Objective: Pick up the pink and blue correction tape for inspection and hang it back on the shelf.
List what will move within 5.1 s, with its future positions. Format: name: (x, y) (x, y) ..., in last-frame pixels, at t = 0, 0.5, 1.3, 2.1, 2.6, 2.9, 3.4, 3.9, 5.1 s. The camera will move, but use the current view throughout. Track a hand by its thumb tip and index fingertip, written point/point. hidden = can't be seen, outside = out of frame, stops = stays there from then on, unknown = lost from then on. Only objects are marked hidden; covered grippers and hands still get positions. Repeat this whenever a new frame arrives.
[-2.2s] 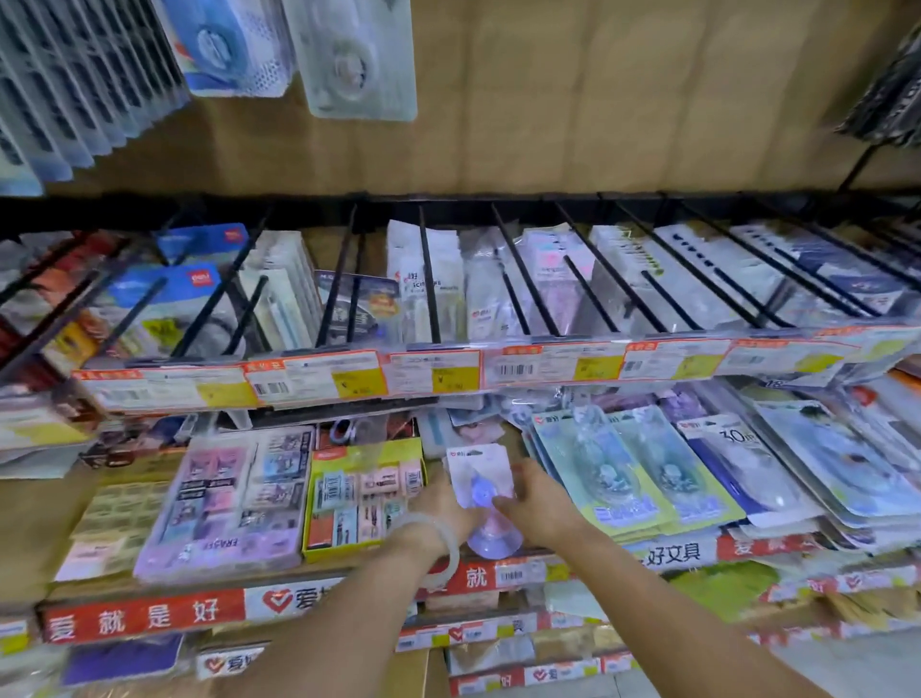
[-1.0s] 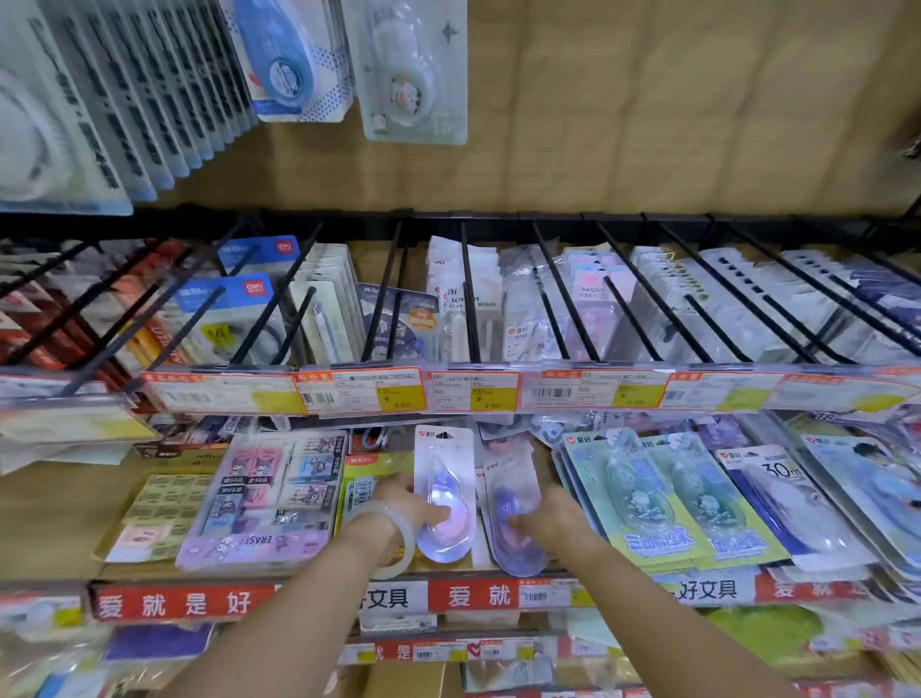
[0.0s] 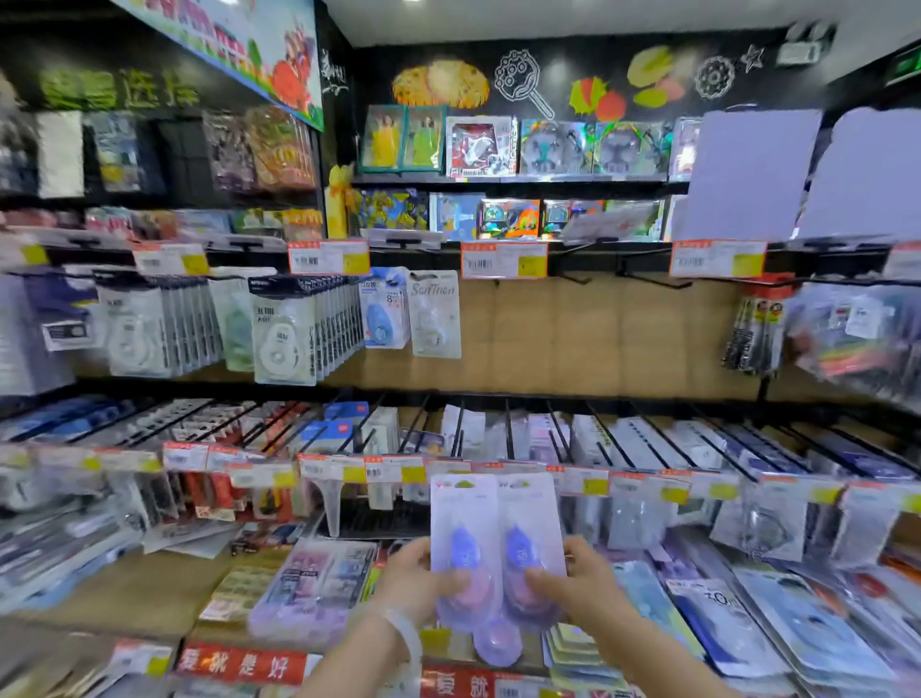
pink and blue correction tape pack: (530, 550) (537, 398) (495, 333) (495, 327) (490, 301) (490, 301) hidden hidden hidden
pink and blue correction tape pack: (465, 551) (464, 407) (435, 339) (446, 355) (476, 382) (497, 372) (496, 334) (494, 332) (493, 323)
left hand: (471, 588)/(458, 559) (466, 433)/(459, 411) (437, 358)/(427, 336) (446, 374)/(439, 353) (479, 404)/(470, 382) (499, 394)/(486, 371) (499, 346)/(476, 323) (494, 340)/(474, 321) (515, 426)/(499, 407)
right hand: (525, 581)/(535, 561) (531, 417)/(542, 402) (497, 344)/(507, 331) (492, 335)/(510, 329) (483, 398)/(495, 395) (507, 390)/(518, 384) (503, 346)/(514, 341) (500, 347)/(513, 340) (525, 421)/(527, 395)

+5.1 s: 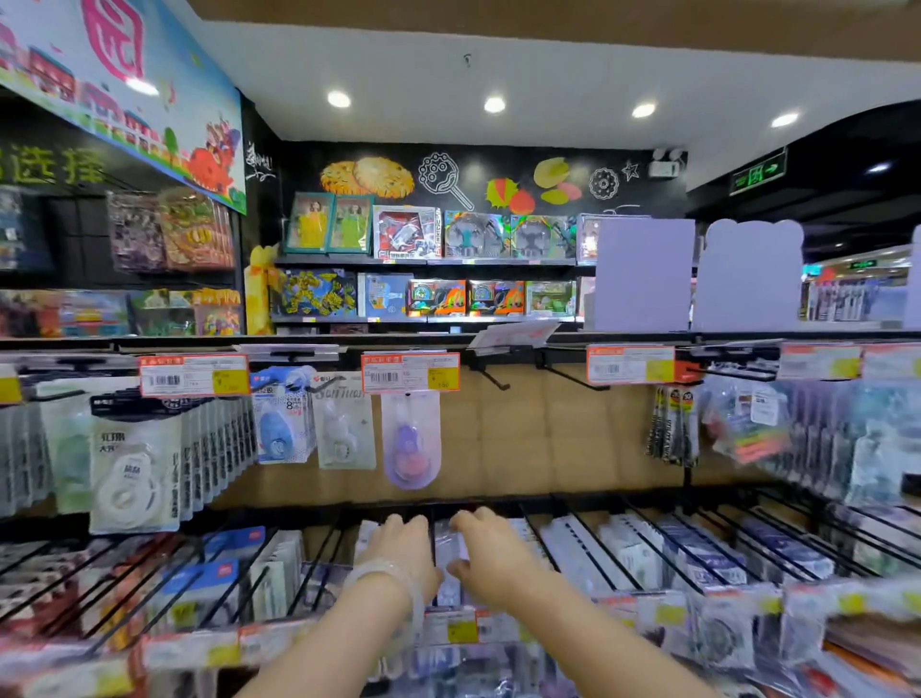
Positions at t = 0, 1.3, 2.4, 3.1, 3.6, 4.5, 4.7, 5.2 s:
pink and blue correction tape pack: hidden outside outside outside outside outside outside (411, 556)
green and yellow correction tape pack: hidden outside outside outside outside outside outside (524, 548)
left hand: (439, 564)/(420, 539) outside outside outside outside outside outside (401, 578)/(389, 563)
right hand: (450, 557)/(452, 520) outside outside outside outside outside outside (533, 585)/(544, 565)

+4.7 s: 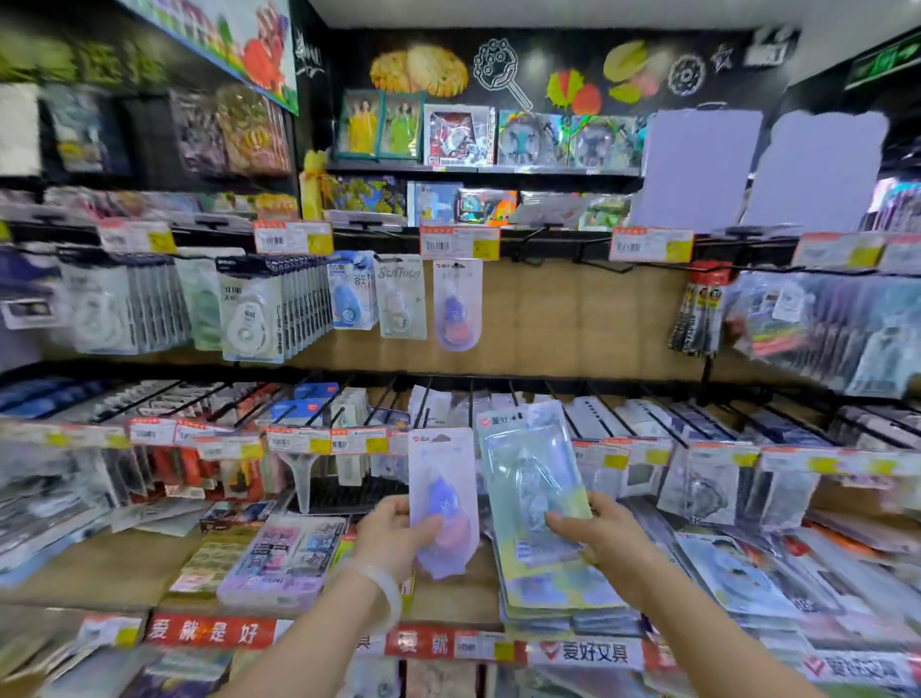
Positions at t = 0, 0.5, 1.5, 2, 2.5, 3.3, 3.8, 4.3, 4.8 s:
pink and blue correction tape pack: (443, 502) (455, 377) (460, 316) stops
green and yellow correction tape pack: (534, 488) (539, 375) (541, 330) (537, 319) (541, 325) (535, 317) (522, 312) (516, 305) (516, 305)
left hand: (440, 524)/(430, 512) (445, 392)/(437, 384) (454, 324)/(445, 317) (453, 320)/(444, 315) (474, 365)/(462, 379) (512, 361)/(501, 353) (490, 380)/(483, 372) (491, 390)/(478, 377) (492, 467)/(475, 429)
right hand: (544, 518)/(551, 504) (543, 400)/(553, 389) (541, 356)/(551, 344) (538, 342)/(546, 331) (540, 352)/(544, 338) (539, 332)/(548, 333) (527, 318)/(532, 322) (517, 375)/(535, 366) (528, 442)/(529, 433)

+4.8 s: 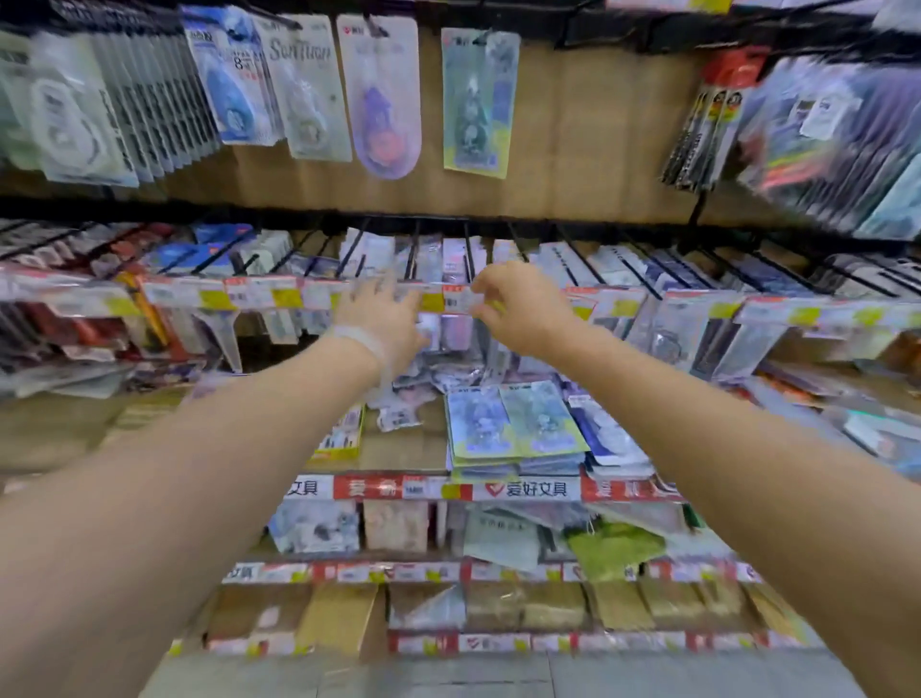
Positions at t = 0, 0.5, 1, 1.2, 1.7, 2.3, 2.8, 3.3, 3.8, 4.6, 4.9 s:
green and yellow correction tape pack: (543, 419) (543, 419) (532, 414) (535, 414) (539, 407) (564, 448) (647, 298) (574, 78) (517, 53) (494, 57) (476, 55)
blue and yellow correction tape pack: (479, 425) (479, 425) (479, 425) (480, 426) (476, 424) (468, 456) (464, 294) (406, 188) (379, 180) (390, 177) (391, 187)
left hand: (430, 328)/(411, 283) (437, 450)/(424, 426) (491, 420)/(458, 428) (489, 429)/(461, 431) (488, 425)/(456, 434) (474, 471)/(457, 483) (474, 331)/(455, 299) (423, 220)/(404, 198) (387, 214)/(372, 193) (393, 215)/(377, 190) (392, 227)/(378, 200)
right hand: (474, 298)/(477, 287) (519, 435)/(522, 419) (533, 419)/(562, 405) (533, 424)/(567, 414) (541, 413)/(559, 416) (565, 463)/(570, 449) (610, 328)/(606, 308) (544, 160)/(549, 141) (511, 151)/(517, 133) (506, 148)/(510, 135) (494, 136)/(502, 128)

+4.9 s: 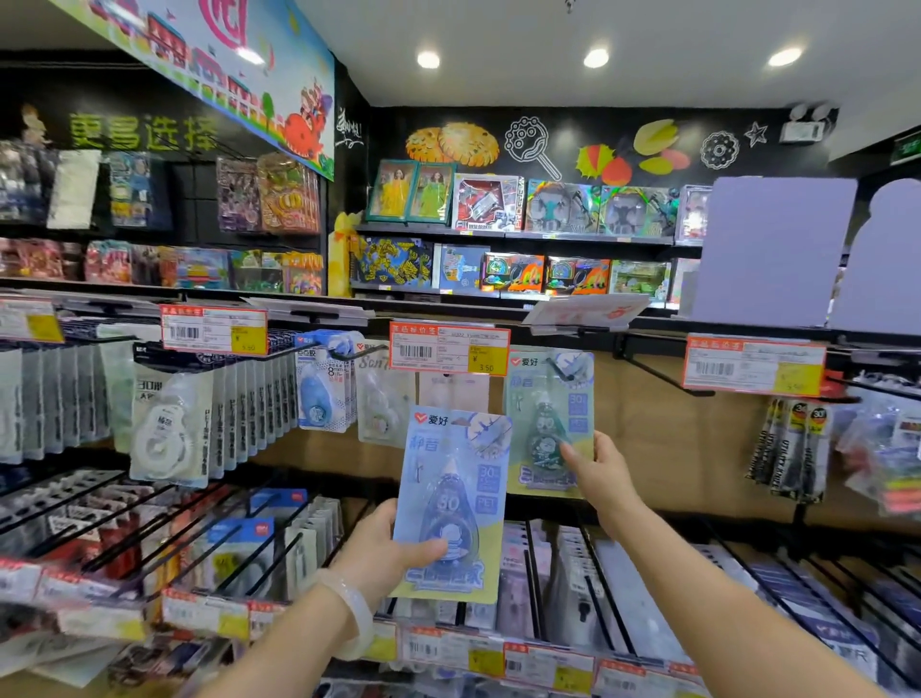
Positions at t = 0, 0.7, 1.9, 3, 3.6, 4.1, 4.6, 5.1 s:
green and yellow correction tape pack: (550, 422) (575, 387) (575, 387) hidden hidden hidden hidden hidden
blue and yellow correction tape pack: (450, 504) (492, 514) (557, 461) (542, 409) stops
left hand: (447, 548)/(435, 509) (488, 558)/(476, 523) (555, 501)/(522, 450) (538, 448)/(504, 431) (555, 587)/(549, 541) outside outside outside
right hand: (559, 440)/(566, 429) (558, 463)/(556, 483) (574, 518)/(581, 494) (559, 453)/(581, 422) (611, 584)/(604, 519) outside outside outside

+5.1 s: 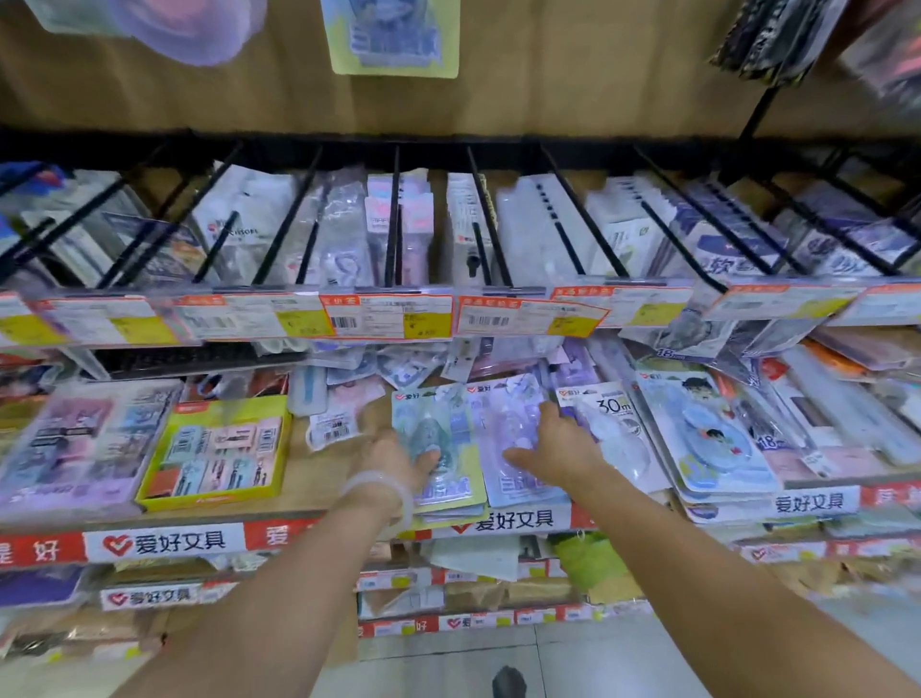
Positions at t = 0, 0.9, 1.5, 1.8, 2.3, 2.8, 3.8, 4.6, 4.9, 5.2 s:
green and yellow correction tape pack: (436, 448) (429, 439) (414, 515) (394, 506) (261, 204) outside (134, 45) (277, 71) (368, 90) outside
purple correction tape pack: (511, 439) (526, 427) (574, 542) (674, 607) hidden hidden outside hidden hidden hidden
left hand: (433, 446)/(393, 443) (428, 453)/(407, 444) (431, 560)/(390, 511) (413, 558)/(352, 496) (291, 255)/(189, 182) outside (137, 85)/(64, 23) (270, 108)/(211, 45) (368, 143)/(303, 71) (383, 33)/outside
right hand: (506, 451)/(542, 410) (533, 438)/(549, 426) (575, 540)/(599, 513) (642, 529)/(662, 508) (637, 219)/(653, 167) outside outside outside/(420, 39) (386, 119)/(410, 81) (427, 30)/outside

